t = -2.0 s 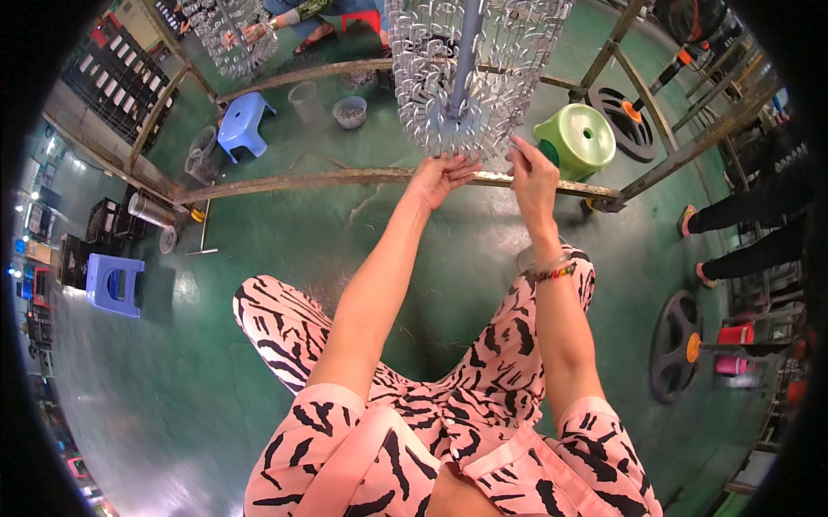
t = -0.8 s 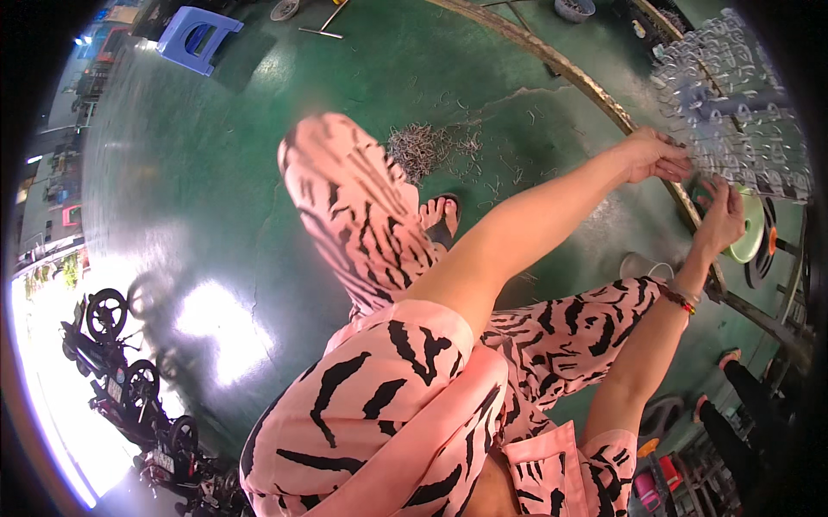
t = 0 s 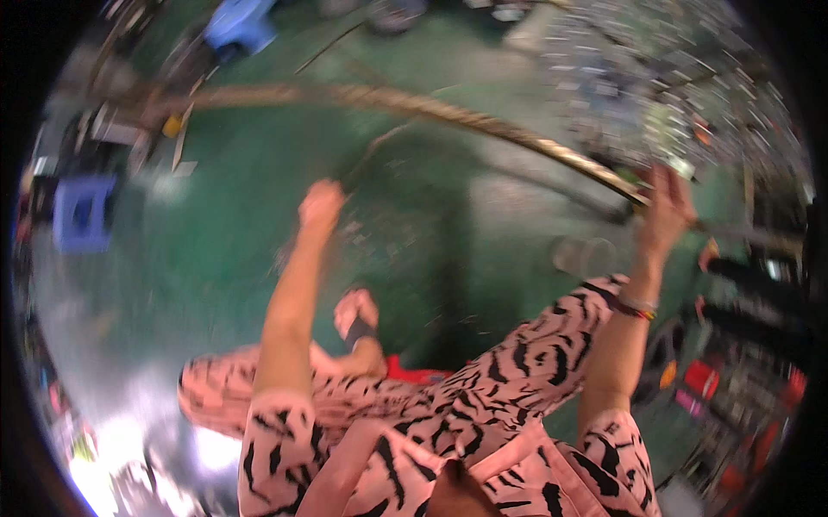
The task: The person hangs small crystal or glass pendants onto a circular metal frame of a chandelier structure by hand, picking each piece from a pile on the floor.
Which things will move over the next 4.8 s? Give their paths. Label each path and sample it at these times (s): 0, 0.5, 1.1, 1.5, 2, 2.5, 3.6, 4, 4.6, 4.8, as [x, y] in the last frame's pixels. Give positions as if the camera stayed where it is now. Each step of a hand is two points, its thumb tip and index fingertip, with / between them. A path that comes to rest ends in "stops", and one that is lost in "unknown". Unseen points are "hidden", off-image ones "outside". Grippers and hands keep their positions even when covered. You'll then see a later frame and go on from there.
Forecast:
hanging circular rack of silver pendants: [634, 84] [634, 84] [634, 84] [634, 84] [634, 84] [653, 62] [634, 42] [615, 23] [610, 5] [625, 3]
small silver pendant: hidden [639, 177] [624, 211] [628, 237] [640, 202] [611, 169] [605, 158] hidden hidden hidden
left hand: [338, 194]/[335, 190] [531, 201]/[532, 191] [615, 214]/[615, 207] [618, 240]/[622, 232] [585, 186]/[586, 170] [587, 149]/[589, 147] [582, 155]/[584, 152] [571, 149]/[573, 141] [560, 142]/[561, 125] [555, 143]/[561, 127]
right hand: [658, 168]/[658, 161] [644, 188]/[642, 185] [633, 223]/[635, 217] [639, 252]/[642, 238] [643, 210]/[642, 202] [630, 167]/[629, 159] [618, 155]/[620, 155] [630, 202]/[637, 186] [615, 154]/[621, 132] [619, 166]/[618, 133]

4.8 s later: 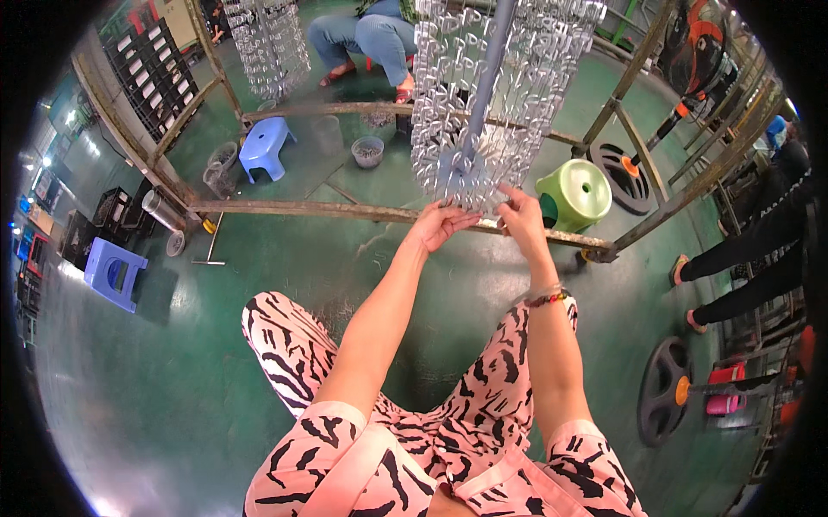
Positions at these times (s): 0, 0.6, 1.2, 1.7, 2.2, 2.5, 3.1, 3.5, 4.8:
hanging circular rack of silver pendants: [489, 101] [484, 136] [486, 124] [497, 128] [498, 148] stops
small silver pendant: hidden hidden hidden hidden [507, 228] [502, 226] [509, 243] [499, 277] [452, 278]
left hand: [460, 211]/[465, 201] [452, 206]/[461, 196] [450, 202]/[458, 196] [457, 210]/[465, 206] [505, 231]/[499, 220] [498, 236]/[497, 228] [502, 244]/[497, 238] [463, 315]/[461, 315] [420, 264]/[421, 263]
right hand: [502, 207]/[499, 188] [489, 216]/[488, 216] [486, 207]/[491, 204] [488, 208]/[491, 210] [503, 233]/[508, 230] [513, 227]/[516, 220] [516, 243]/[510, 236] [504, 276]/[503, 265] [456, 277]/[457, 270]

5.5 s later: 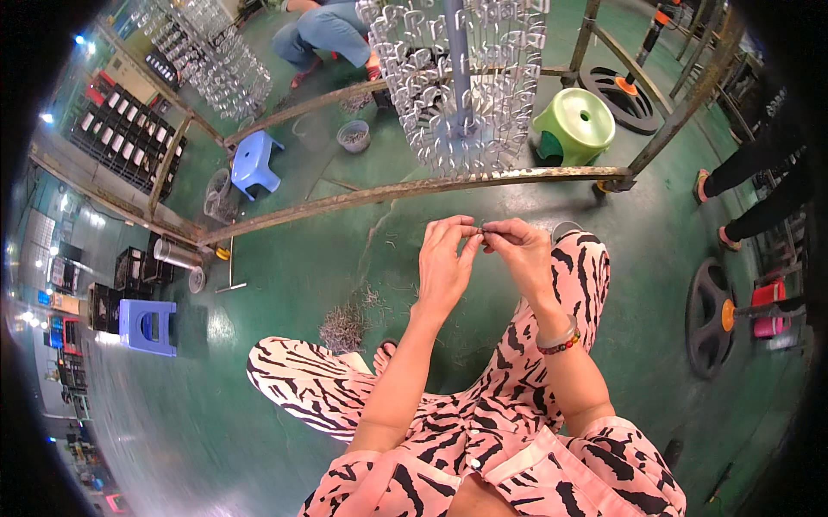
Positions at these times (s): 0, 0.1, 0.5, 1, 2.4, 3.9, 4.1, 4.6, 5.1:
small silver pendant: [480, 230] [485, 229] [526, 151] [493, 146] hidden hidden hidden hidden hidden
left hand: [476, 237]/[472, 230] [486, 236]/[480, 230] [509, 225]/[504, 220] [499, 218]/[499, 211] [514, 206]/[521, 197] [371, 271]/[368, 267] [443, 228]/[444, 223] [502, 197]/[504, 194] [501, 200]/[505, 194]
right hand: [490, 235]/[486, 227] [496, 237]/[491, 228] [531, 160]/[528, 147] [498, 152]/[500, 141] [528, 200]/[529, 186] [520, 168]/[528, 165] [513, 166]/[521, 165] [513, 193]/[515, 189] [520, 190]/[516, 190]

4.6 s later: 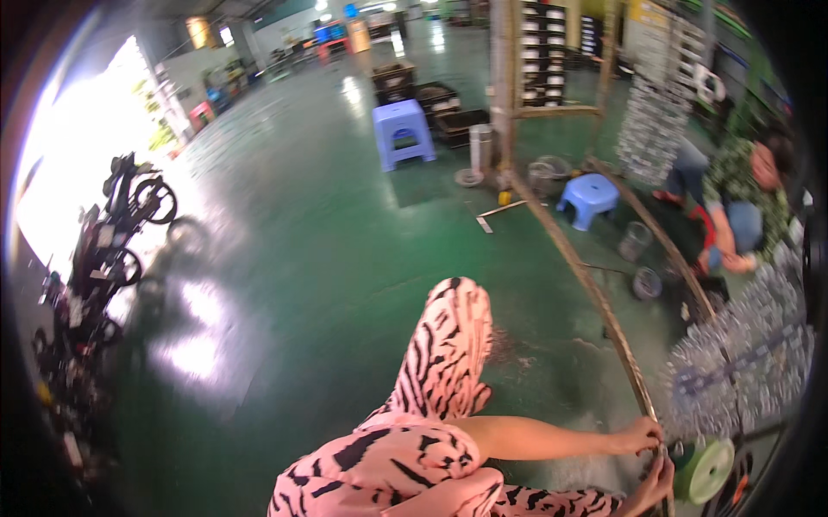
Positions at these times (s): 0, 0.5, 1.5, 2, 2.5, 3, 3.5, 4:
hanging circular rack of silver pendants: [740, 362] [740, 362] [734, 373] [734, 371] [733, 378] [733, 370] [731, 359] [733, 347]
small silver pendant: hidden [666, 451] [673, 424] [677, 427] [673, 430] [668, 424] hidden hidden
left hand: [655, 443]/[657, 443] [657, 445]/[661, 446] [660, 410]/[665, 406] [668, 409]/[671, 410] [666, 417]/[672, 416] [665, 411]/[669, 411] [666, 401]/[672, 399] [664, 394]/[669, 394]
right hand: [665, 452]/[665, 451] [668, 457]/[667, 453] [676, 432]/[674, 434] [685, 433]/[685, 436] [682, 430]/[685, 433] [680, 423]/[682, 427] [688, 436]/[697, 428] [679, 429]/[682, 430]

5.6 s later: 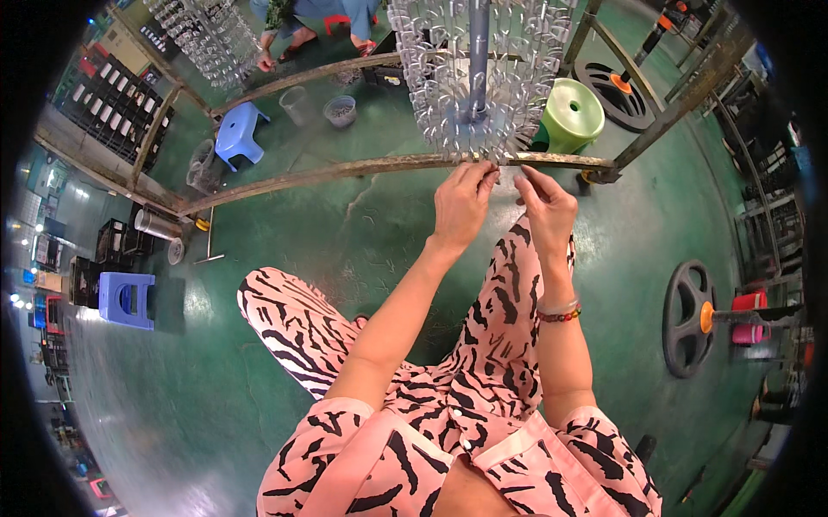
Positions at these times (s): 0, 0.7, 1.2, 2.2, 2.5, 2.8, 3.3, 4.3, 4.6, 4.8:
small silver pendant: [510, 173] [483, 195] [478, 223] [428, 272] [425, 274] [429, 272] [422, 264] [442, 220] [466, 202] [481, 205]
left hand: [495, 177]/[490, 168] [473, 195]/[469, 190] [433, 287]/[432, 288] [325, 266]/[323, 265] [346, 265]/[342, 266] [351, 266]/[348, 266] [339, 265]/[338, 265] [418, 212]/[423, 204] [463, 209]/[465, 204] [478, 208]/[480, 203]
right hand: [519, 178]/[524, 168] [487, 199]/[479, 188] [485, 223]/[480, 217] [434, 270]/[433, 266] [432, 270]/[431, 267] [436, 269]/[434, 266] [430, 259]/[429, 254] [453, 220]/[450, 213] [475, 208]/[471, 199] [486, 212]/[483, 201]

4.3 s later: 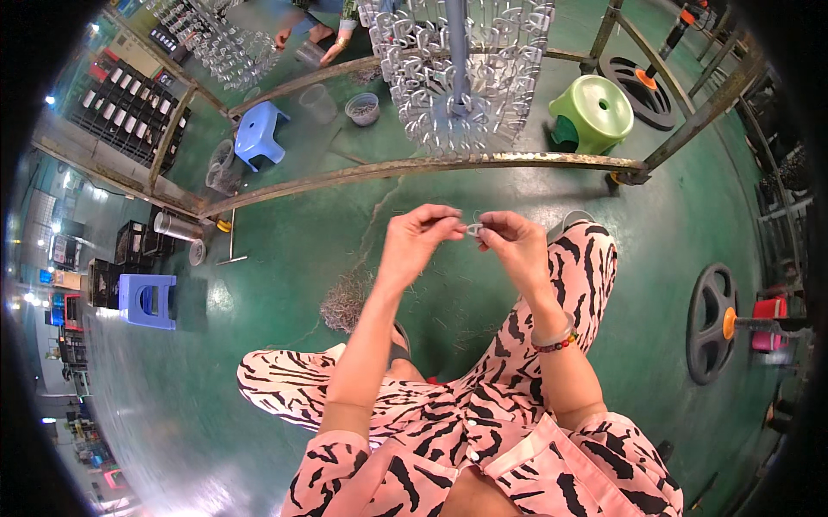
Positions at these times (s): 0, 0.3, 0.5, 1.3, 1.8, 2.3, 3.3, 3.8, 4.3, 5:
small silver pendant: [474, 229] [501, 213] [518, 216] [521, 130] hidden hidden hidden hidden hidden hidden
small silver pendant: hidden hidden hidden hidden [507, 176] [536, 199] [567, 153] [526, 134] [525, 181] [521, 230]
left hand: [449, 220]/[453, 212] [499, 222]/[500, 216] [514, 221]/[516, 214] [506, 208]/[507, 202] [500, 159]/[506, 160] [530, 185]/[535, 187] [526, 169]/[519, 161] [503, 159]/[500, 153] [487, 266]/[487, 264] [475, 251]/[480, 253]
right hand: [486, 230]/[482, 221] [510, 220]/[506, 210] [522, 224]/[519, 212] [527, 126]/[521, 119] [526, 143]/[519, 138] [545, 162]/[535, 160] [572, 153]/[560, 142] [529, 141]/[532, 130] [559, 147]/[559, 148] [524, 234]/[521, 226]

